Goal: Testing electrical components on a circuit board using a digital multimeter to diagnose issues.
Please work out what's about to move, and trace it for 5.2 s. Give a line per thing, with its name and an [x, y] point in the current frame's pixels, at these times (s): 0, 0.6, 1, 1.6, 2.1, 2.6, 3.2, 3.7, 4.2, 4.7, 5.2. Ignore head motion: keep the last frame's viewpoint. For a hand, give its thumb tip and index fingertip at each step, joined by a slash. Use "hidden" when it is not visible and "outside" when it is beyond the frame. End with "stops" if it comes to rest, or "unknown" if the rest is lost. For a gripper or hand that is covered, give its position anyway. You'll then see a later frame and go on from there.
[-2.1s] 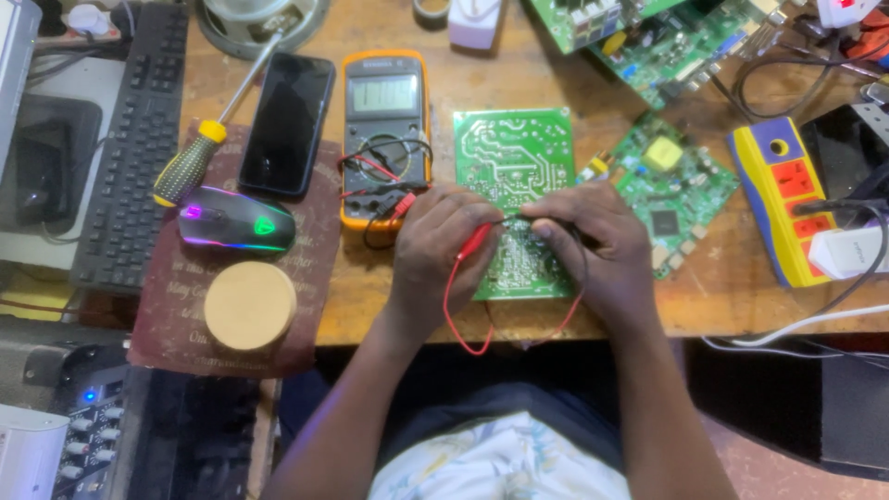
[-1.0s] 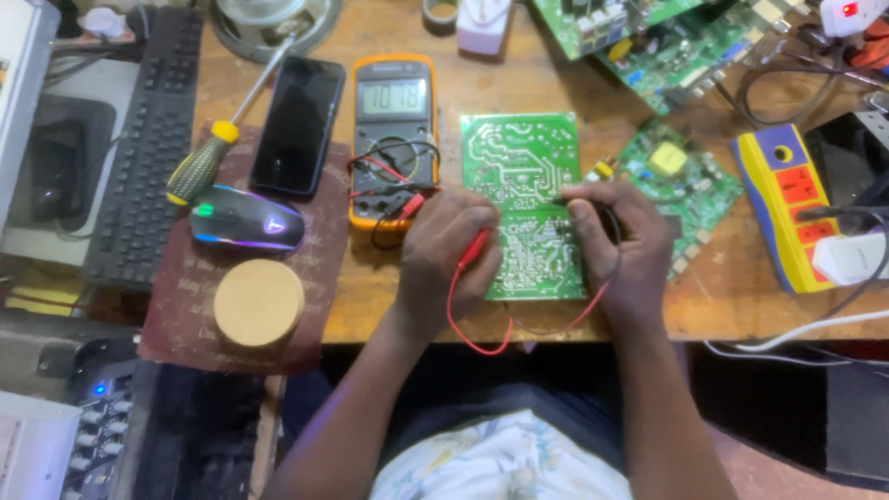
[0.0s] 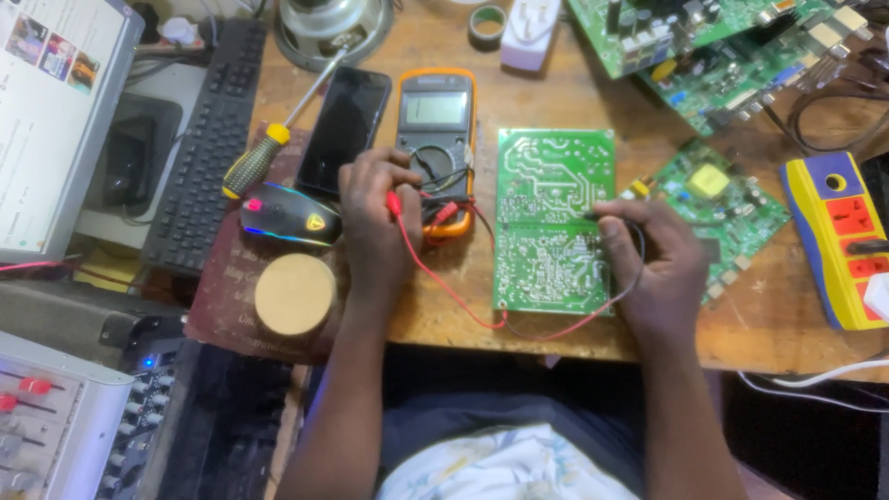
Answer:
red multimeter test probe: [393, 203] [410, 208] [409, 208] [396, 216] [407, 225] [399, 241] [457, 282] [465, 283] [469, 286] [473, 283] [457, 285]
left hand: [401, 190]/[416, 189] [412, 187]/[430, 175] [415, 190]/[431, 176] [403, 192]/[422, 169] [406, 205]/[426, 176] [402, 204]/[413, 172] [486, 244]/[510, 242] [499, 246]/[519, 247] [503, 248]/[521, 249] [504, 245]/[523, 252] [488, 264]/[512, 256]
right hand: [606, 221]/[602, 214] [605, 222]/[600, 213] [605, 221]/[600, 213] [605, 219]/[600, 210] [602, 220]/[596, 212] [607, 218]/[599, 208] [611, 218]/[604, 208] [607, 215]/[603, 204] [603, 214]/[599, 203] [601, 211]/[596, 198] [597, 204]/[592, 194]

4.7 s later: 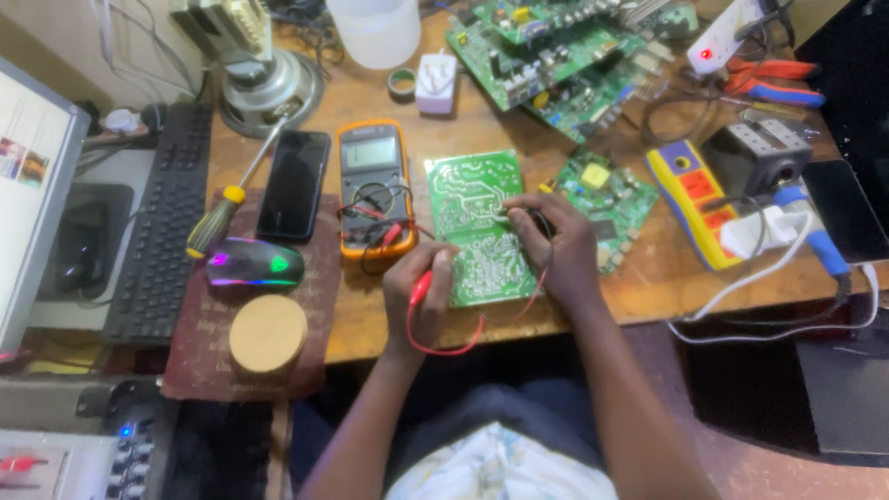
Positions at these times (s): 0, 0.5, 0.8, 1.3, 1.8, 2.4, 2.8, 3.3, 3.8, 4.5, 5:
red multimeter test probe: [422, 286] [410, 291] [408, 288] [447, 233] [441, 237] [440, 234] [443, 241] stops
black multimeter test probe: [528, 212] [522, 209] [521, 207] [523, 204] [516, 206] [508, 199] [511, 213] stops
left hand: [441, 250]/[458, 253] [433, 269]/[450, 258] [422, 254]/[439, 250] [469, 205]/[471, 181] [464, 202]/[469, 191] [461, 205]/[461, 193] [472, 213]/[468, 207] [472, 217]/[470, 218] [469, 214]/[470, 218] stops
right hand: [512, 210]/[506, 202] [508, 206]/[502, 199] [508, 204]/[504, 197] [512, 201]/[508, 194] [500, 210]/[499, 194] [499, 202]/[497, 187] [505, 217]/[499, 206] stops

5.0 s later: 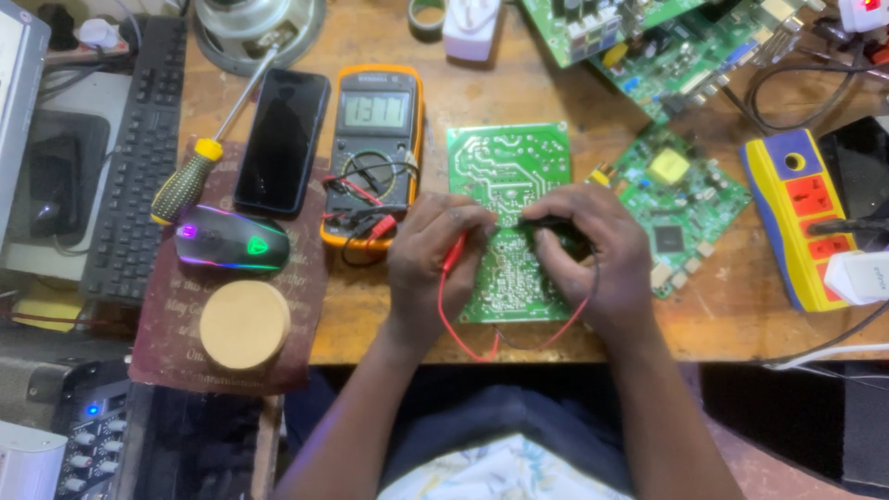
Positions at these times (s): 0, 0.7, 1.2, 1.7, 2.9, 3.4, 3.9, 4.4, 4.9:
black multimeter test probe: [547, 222] [558, 221] [559, 221] [561, 220] [547, 223] [560, 214] [563, 219] [564, 217] [573, 218]
right hand: [539, 227]/[530, 214] [546, 224]/[536, 211] [550, 222]/[539, 210] [552, 224]/[539, 212] [539, 224]/[530, 213] [552, 217]/[542, 200] stops

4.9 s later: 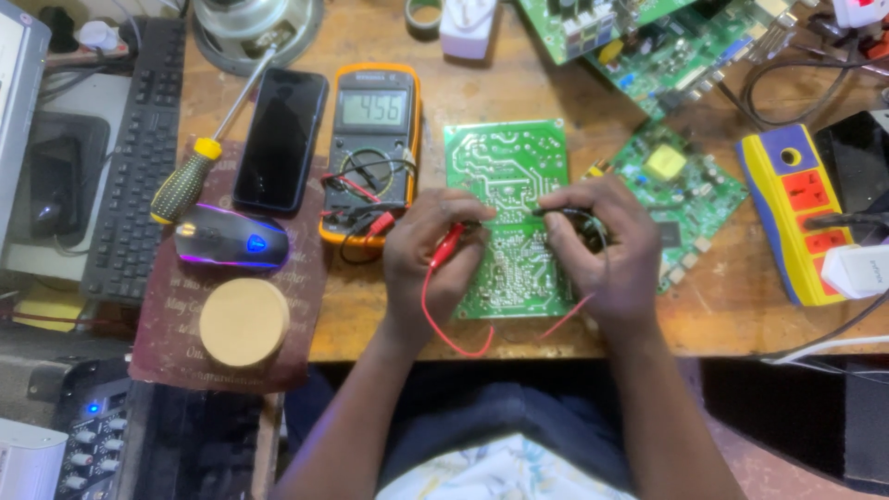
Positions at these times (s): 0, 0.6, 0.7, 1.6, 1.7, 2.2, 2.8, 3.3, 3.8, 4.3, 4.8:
red multimeter test probe: [447, 244] [448, 242] [441, 242] [446, 244] [449, 243] [456, 243] [457, 244] [468, 250] stops
black multimeter test probe: [569, 214] [557, 222] [548, 224] [550, 220] [550, 219] [539, 224] [563, 224] stops
left hand: [485, 226]/[490, 217] [489, 225]/[494, 219] [484, 227]/[486, 220] [486, 226]/[490, 222] [489, 227]/[493, 222] [494, 229]/[498, 226] [498, 231]/[501, 225] [505, 227]/[514, 221] [500, 224]/[512, 223] [505, 227]/[515, 227] [507, 226]/[511, 230]
right hand: [550, 212]/[544, 202] [540, 222]/[529, 217] [532, 226]/[525, 219] [531, 223]/[523, 212] [529, 222]/[522, 208] [523, 227]/[518, 216] [550, 222]/[541, 221] [542, 223]/[532, 219] stops

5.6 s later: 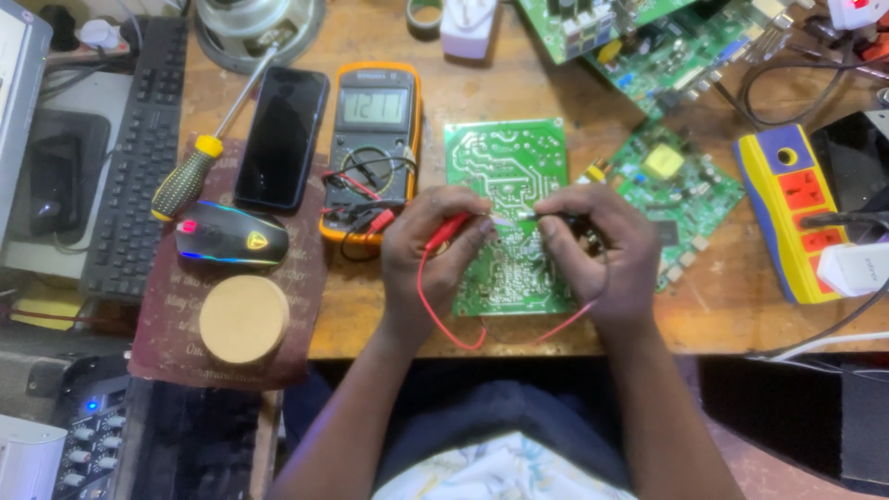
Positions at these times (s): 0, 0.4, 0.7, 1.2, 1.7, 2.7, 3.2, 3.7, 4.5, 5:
red multimeter test probe: [444, 232] [438, 233] [439, 239] [469, 251] [475, 270] stops
black multimeter test probe: [567, 218] [571, 202] [572, 200] [581, 193] [580, 205] [552, 241] [554, 243] [552, 247] stops
left hand: [493, 219]/[485, 210] [494, 221]/[483, 204] [494, 222]/[487, 211] [519, 244]/[508, 243] [530, 264]/[513, 266] [521, 256]/[505, 262] [520, 259]/[503, 263] [523, 265]/[507, 264] stops
right hand: [543, 216]/[539, 207] [554, 201]/[565, 185] [549, 208]/[578, 192] [557, 197]/[575, 176] [557, 217]/[569, 199] [535, 253]/[537, 232] [536, 258]/[539, 237] stops

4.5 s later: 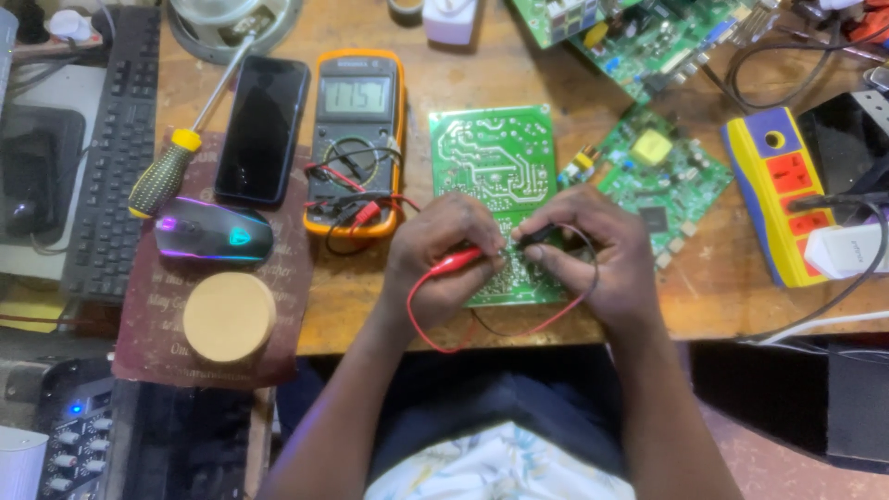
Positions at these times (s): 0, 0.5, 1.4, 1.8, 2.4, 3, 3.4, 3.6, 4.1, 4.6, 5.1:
red multimeter test probe: [456, 261] [455, 260] [429, 257] [424, 255] [424, 252] [426, 247] [425, 248] [425, 248] [433, 160] [447, 118] [463, 138]
black multimeter test probe: [538, 236] [534, 237] [531, 228] [529, 226] [529, 225] [531, 222] [529, 222] [530, 223] [570, 144] [557, 123] [542, 138]
left hand: [512, 257]/[493, 256] [512, 257]/[493, 256] [479, 249]/[462, 255] [469, 245]/[457, 252] [468, 243]/[459, 248] [474, 235]/[460, 239] [474, 234]/[460, 238] [473, 234]/[459, 238] [474, 134]/[466, 129] [479, 114]/[474, 98] [487, 131]/[488, 115]
right hand: [522, 255]/[524, 232] [517, 252]/[522, 229] [515, 240]/[523, 219] [514, 240]/[521, 216] [514, 237]/[523, 213] [517, 234]/[524, 209] [513, 234]/[522, 210] [513, 234]/[522, 210] [547, 160]/[569, 135] [545, 142]/[551, 122] [530, 152]/[535, 130]

